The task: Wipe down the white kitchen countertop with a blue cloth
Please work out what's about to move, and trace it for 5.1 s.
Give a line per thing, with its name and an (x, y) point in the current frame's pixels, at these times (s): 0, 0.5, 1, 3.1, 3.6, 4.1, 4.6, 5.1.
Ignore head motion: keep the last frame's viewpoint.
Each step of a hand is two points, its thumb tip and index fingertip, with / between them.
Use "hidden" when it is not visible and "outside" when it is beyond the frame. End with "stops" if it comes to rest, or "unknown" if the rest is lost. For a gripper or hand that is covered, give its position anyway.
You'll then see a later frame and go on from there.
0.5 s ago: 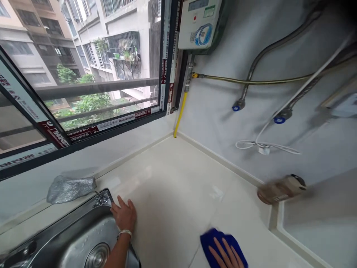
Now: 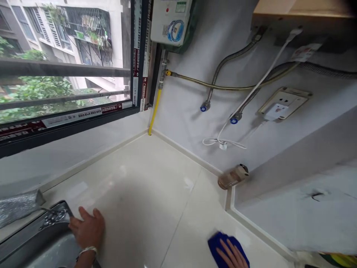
blue cloth: (201, 208) (207, 187) (187, 170) (211, 212) outside outside outside outside

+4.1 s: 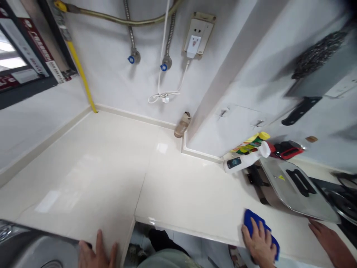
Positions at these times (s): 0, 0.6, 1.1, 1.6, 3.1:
blue cloth: (261, 234) (172, 199) (100, 251) (101, 213) outside
left hand: (111, 243)/(99, 233) (113, 257)/(91, 246) outside unknown
right hand: (243, 226)/(251, 218) (161, 208)/(164, 193) outside/(79, 266) (106, 221)/(92, 222) outside

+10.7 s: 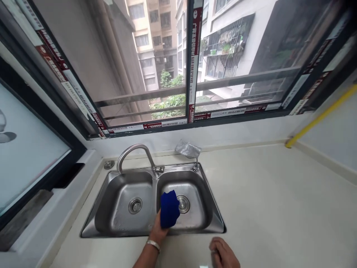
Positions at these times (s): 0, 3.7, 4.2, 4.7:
blue cloth: (170, 208) (225, 155) (212, 172) (237, 224)
right hand: (213, 248)/(211, 246) (219, 157)/(220, 151) (210, 179)/(205, 171) (248, 238)/(230, 221)

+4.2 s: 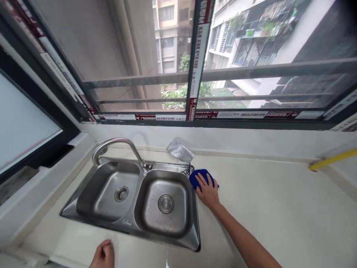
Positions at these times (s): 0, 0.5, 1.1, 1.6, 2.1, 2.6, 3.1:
blue cloth: (203, 180) (213, 246) (207, 180) (205, 194) (211, 258) (302, 260) (239, 203)
right hand: (199, 187)/(196, 177) (222, 264)/(206, 241) (206, 187)/(202, 175) (204, 203)/(199, 189) outside/(203, 251) (296, 267)/(298, 247) (231, 207)/(235, 195)

